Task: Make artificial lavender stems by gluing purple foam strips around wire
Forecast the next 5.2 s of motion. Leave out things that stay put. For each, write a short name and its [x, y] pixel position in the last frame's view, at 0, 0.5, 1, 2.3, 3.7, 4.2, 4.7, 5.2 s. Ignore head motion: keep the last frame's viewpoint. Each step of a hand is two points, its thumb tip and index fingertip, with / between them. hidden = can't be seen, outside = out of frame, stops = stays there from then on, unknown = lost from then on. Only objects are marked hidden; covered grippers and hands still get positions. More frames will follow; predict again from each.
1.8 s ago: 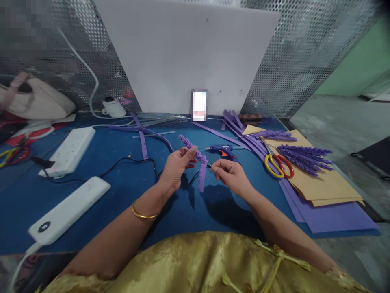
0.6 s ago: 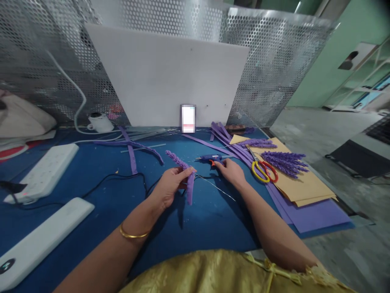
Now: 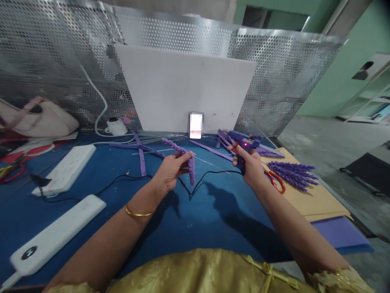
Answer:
blue hot glue gun: [243, 144] [236, 163] [226, 172] [224, 173] stops
left hand: [196, 153]/[193, 155] [200, 148]/[199, 152] [204, 151]/[203, 156] [202, 150]/[202, 154] [202, 149]/[201, 152] [201, 148]/[200, 152] [201, 148]/[200, 151] [197, 145]/[195, 149]
right hand: [236, 147]/[234, 147] [227, 174]/[223, 171] [220, 183]/[221, 183] [219, 184]/[221, 181] [218, 185]/[222, 184] [217, 186]/[222, 184] stops

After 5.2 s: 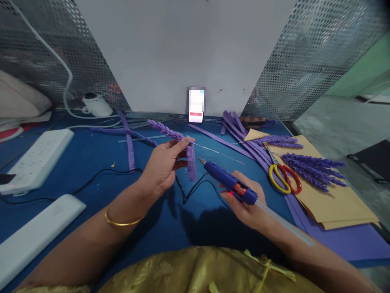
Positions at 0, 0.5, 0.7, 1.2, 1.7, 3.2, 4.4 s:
purple foam lavender stem on wire: [182, 138] [168, 131] [177, 138] [190, 145] [199, 151] [214, 159] [210, 158]
blue hot glue gun: [231, 183] [257, 148] [229, 160] [224, 160] [224, 163] hidden hidden
left hand: [194, 137]/[193, 141] [180, 128]/[180, 133] [190, 135]/[190, 140] [202, 144]/[202, 147] [213, 154]/[213, 157] [216, 173]/[214, 180] [218, 171]/[219, 172]
right hand: [222, 194]/[224, 188] [255, 148]/[246, 155] [226, 161]/[225, 163] [222, 169]/[226, 160] [232, 150]/[225, 146] [213, 173]/[218, 165] [211, 159]/[210, 157]

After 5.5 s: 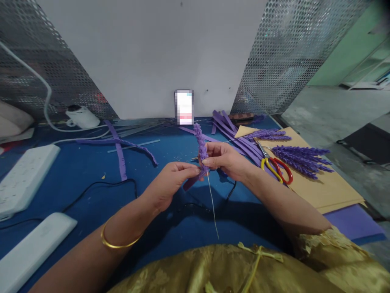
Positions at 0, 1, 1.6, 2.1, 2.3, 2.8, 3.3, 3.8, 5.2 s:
right hand: [201, 165]/[202, 160] [192, 167]/[204, 161] [200, 164]/[193, 157] [202, 163]/[199, 156] [202, 163]/[203, 158] [198, 172]/[206, 166] [195, 169]/[208, 164] [192, 167]/[206, 163] [200, 169]/[207, 162]

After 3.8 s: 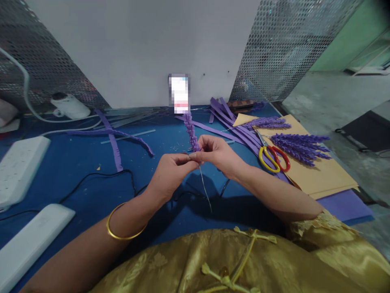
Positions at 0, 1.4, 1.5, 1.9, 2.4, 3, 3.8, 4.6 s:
purple foam lavender stem on wire: [194, 144] [198, 143] [198, 143] [196, 143] [186, 142] [174, 136] [150, 125] [145, 126]
blue hot glue gun: hidden hidden hidden hidden [210, 155] [208, 152] [206, 149] [213, 108]
left hand: [201, 164]/[205, 163] [201, 161]/[202, 164] [200, 160]/[201, 162] [202, 162]/[200, 163] [195, 152]/[193, 161] [189, 141]/[187, 143] [161, 122]/[166, 126] [159, 123]/[157, 130]
right hand: [187, 156]/[201, 152] [194, 157]/[202, 151] [193, 156]/[204, 149] [191, 155]/[201, 151] [192, 141]/[194, 147] [189, 158]/[191, 166] [209, 158]/[222, 159] [215, 119]/[211, 122]

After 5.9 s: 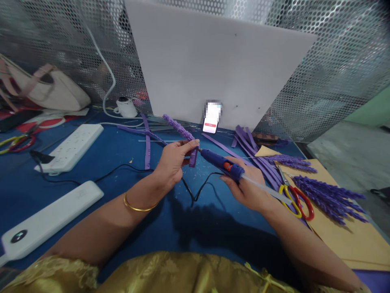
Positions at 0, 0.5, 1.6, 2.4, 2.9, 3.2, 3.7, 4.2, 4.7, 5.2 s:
purple foam lavender stem on wire: [189, 137] [189, 136] [187, 135] [185, 135] [194, 142] [198, 145] [204, 151] [218, 165] [226, 160] [231, 163]
blue hot glue gun: [223, 164] [223, 166] [220, 169] [262, 151] [218, 160] [220, 164] [221, 167] [219, 166] stops
left hand: [205, 140]/[196, 143] [204, 140]/[195, 142] [202, 138]/[195, 141] [198, 137]/[192, 139] [206, 144]/[201, 149] [211, 148]/[206, 153] [217, 153]/[212, 158] [235, 176]/[229, 182] [232, 171]/[227, 180] [230, 179]/[226, 186]
right hand: [221, 176]/[221, 161] [222, 178]/[222, 163] [220, 181]/[219, 166] [251, 163]/[241, 167] [218, 164]/[217, 165] [224, 164]/[228, 165] [225, 180]/[223, 168] [222, 170]/[216, 168] [224, 171]/[222, 165] [230, 170]/[223, 165]

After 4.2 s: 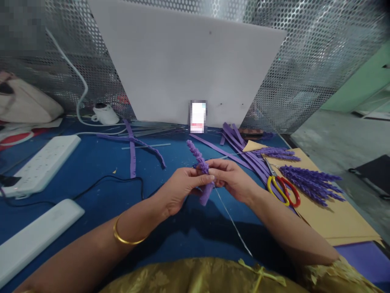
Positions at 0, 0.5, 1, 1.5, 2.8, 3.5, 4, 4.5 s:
purple foam lavender stem on wire: [204, 166] [211, 160] [216, 163] [215, 165] [210, 160] [216, 158] [214, 159] [210, 159]
left hand: [220, 176]/[216, 182] [217, 171]/[214, 180] [216, 180]/[213, 187] [214, 184]/[214, 188] [211, 171]/[211, 178] [215, 175]/[210, 186] [213, 178]/[215, 181] [214, 179]/[213, 182]
right hand: [207, 171]/[202, 169] [209, 171]/[208, 166] [215, 170]/[209, 165] [210, 182]/[211, 178] [212, 170]/[210, 160] [213, 170]/[214, 167] [211, 175]/[216, 171] [209, 171]/[213, 171]

